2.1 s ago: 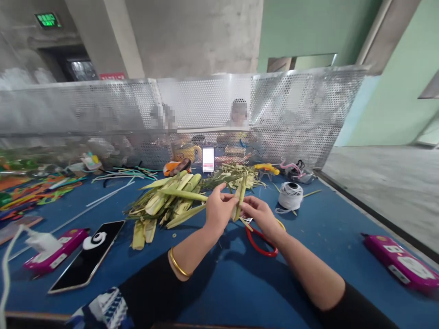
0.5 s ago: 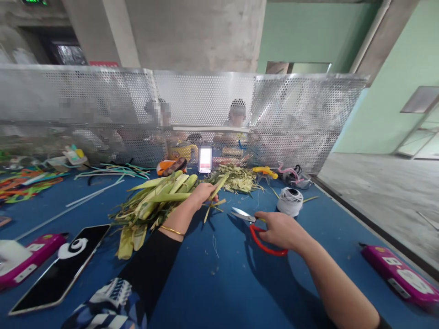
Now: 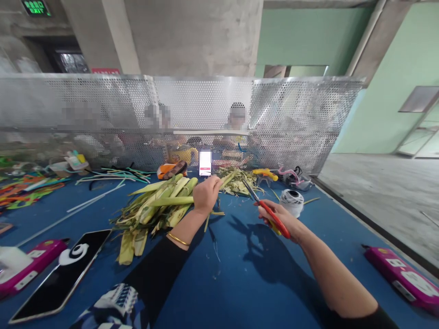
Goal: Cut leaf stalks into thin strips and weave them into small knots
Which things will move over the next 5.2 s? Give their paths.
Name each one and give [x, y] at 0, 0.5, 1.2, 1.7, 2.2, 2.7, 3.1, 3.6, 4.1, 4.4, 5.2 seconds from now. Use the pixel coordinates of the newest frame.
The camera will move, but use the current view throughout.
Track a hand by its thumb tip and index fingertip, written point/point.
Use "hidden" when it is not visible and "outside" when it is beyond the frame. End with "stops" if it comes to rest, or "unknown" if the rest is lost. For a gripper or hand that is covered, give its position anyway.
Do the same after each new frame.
scissors with red and yellow handles: [266, 210] [266, 211] [264, 214] [266, 212] [267, 213] [275, 246] [263, 214] [275, 206] [278, 206] [284, 204] [276, 208]
broad pale green leaf sheath: [224, 181] [229, 195] [228, 185] [233, 188] [224, 190] [218, 182] [216, 181] [257, 203] [254, 205] [255, 205] [261, 194]
left hand: [221, 183]/[220, 185] [234, 191]/[232, 200] [229, 186]/[228, 190] [233, 189]/[229, 198] [225, 187]/[226, 188] [219, 183]/[221, 183] [216, 182]/[217, 181] [254, 204]/[250, 211] [252, 201]/[247, 203] [252, 205]/[251, 204] [252, 205]/[254, 209]
right hand: [255, 209]/[254, 207] [253, 207]/[252, 208] [249, 214]/[250, 208] [250, 207]/[255, 214] [255, 209]/[260, 209] [264, 250]/[262, 246] [256, 212]/[259, 207] [259, 202]/[266, 198] [264, 205]/[268, 194] [270, 205]/[272, 191] [256, 205]/[267, 198]

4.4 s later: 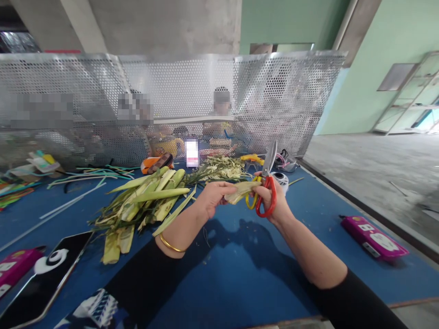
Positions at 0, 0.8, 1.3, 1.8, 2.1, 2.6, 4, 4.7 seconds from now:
scissors with red and yellow handles: [265, 186] [258, 192] [264, 188] [257, 191] [253, 195] [256, 193] [252, 196] [260, 191]
broad pale green leaf sheath: [240, 191] [245, 179] [235, 179] [216, 165] [236, 179] [235, 180] [237, 199] [241, 197]
left hand: [238, 191]/[236, 190] [238, 191]/[239, 194] [226, 186]/[227, 188] [214, 176]/[213, 176] [237, 190]/[238, 191] [236, 189]/[233, 192] [236, 198]/[240, 194] [239, 199]/[238, 198]
right hand: [254, 189]/[256, 175] [241, 191]/[252, 183] [249, 185]/[256, 177] [244, 192]/[248, 182] [240, 199]/[243, 189] [242, 188]/[250, 183] [243, 205]/[240, 193] [245, 191]/[250, 182]

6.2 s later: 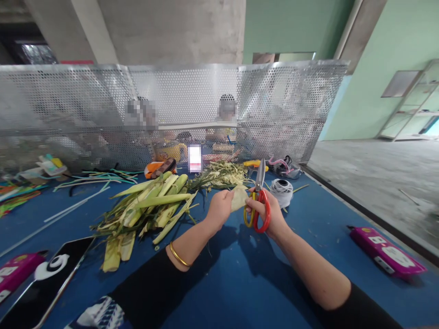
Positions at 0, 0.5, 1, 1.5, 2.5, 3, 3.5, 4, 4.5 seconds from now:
scissors with red and yellow handles: [259, 202] [258, 200] [251, 212] [253, 211] [255, 207] [252, 223] [263, 223] stops
broad pale green leaf sheath: [239, 197] [222, 186] [224, 185] [223, 187] [215, 184] [216, 217] [228, 223] [230, 231] [227, 230]
left hand: [237, 189]/[235, 203] [221, 181]/[221, 190] [221, 181]/[221, 189] [226, 179]/[225, 188] [218, 179]/[217, 187] [220, 210]/[218, 208] [228, 217]/[225, 222] [234, 224]/[230, 224] [229, 224]/[227, 227]
right hand: [244, 200]/[251, 192] [243, 199]/[246, 195] [237, 213]/[240, 207] [236, 210]/[241, 212] [243, 200]/[251, 200] [254, 223]/[244, 215] [228, 218]/[235, 220] [230, 217]/[234, 223] [252, 195]/[253, 197]

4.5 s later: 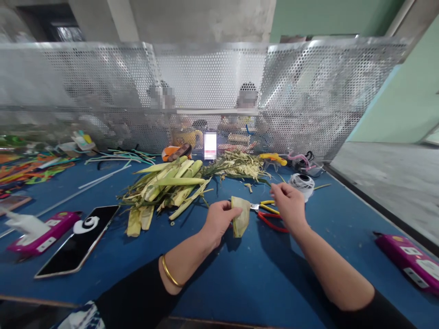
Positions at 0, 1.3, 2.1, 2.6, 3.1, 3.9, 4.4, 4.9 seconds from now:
broad pale green leaf sheath: [240, 216] [247, 205] [236, 212] [243, 220] [243, 224] [242, 225] [239, 222] [237, 220]
left hand: [243, 210]/[241, 213] [246, 215]/[244, 213] [234, 201]/[233, 202] [244, 207]/[244, 209] [244, 205]/[243, 213] [245, 207]/[243, 214] [242, 201]/[242, 208] [237, 197]/[236, 209]
right hand: [269, 185]/[269, 187] [246, 202]/[252, 207] [244, 230]/[244, 227] [244, 205]/[246, 208] [242, 206]/[246, 208] [245, 206]/[247, 212] [242, 206]/[245, 210] [245, 210]/[243, 217]

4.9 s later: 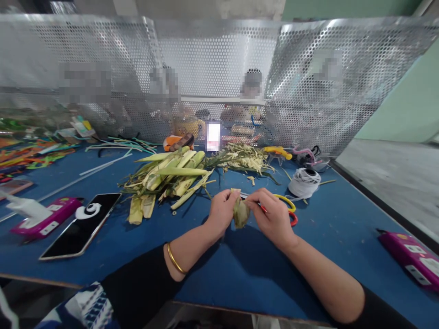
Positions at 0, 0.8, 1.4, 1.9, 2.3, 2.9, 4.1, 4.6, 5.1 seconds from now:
broad pale green leaf sheath: [240, 212] [255, 211] [254, 202] [254, 195] [239, 194] [239, 196] [248, 203] [259, 209] [255, 215]
short rolled leaf sheath piece: hidden [260, 178] [294, 190] [328, 202] stops
left hand: [240, 189]/[238, 201] [247, 187]/[247, 190] [246, 195]/[246, 200] [259, 201]/[253, 198] [241, 193]/[241, 198] [239, 187]/[235, 200] [253, 203]/[243, 210] [260, 225]/[266, 217] [258, 223]/[266, 214]
right hand: [249, 202]/[246, 208] [259, 192]/[260, 198] unknown

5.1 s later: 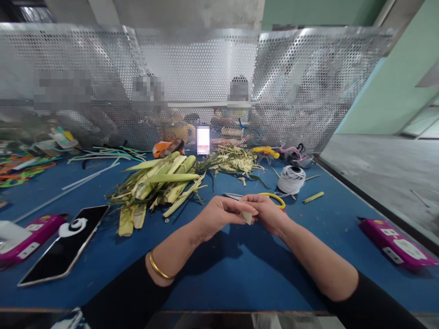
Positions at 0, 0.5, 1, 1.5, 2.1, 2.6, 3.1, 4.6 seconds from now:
broad pale green leaf sheath: [246, 216] [229, 191] [232, 190] [231, 192] [236, 184] [232, 187] [235, 186] [237, 189]
left hand: [249, 222]/[256, 213] [238, 211]/[242, 195] [241, 212]/[246, 195] [236, 200]/[237, 190] [238, 206]/[239, 197] [241, 200]/[238, 201] [241, 197]/[237, 199] [245, 200]/[238, 205]

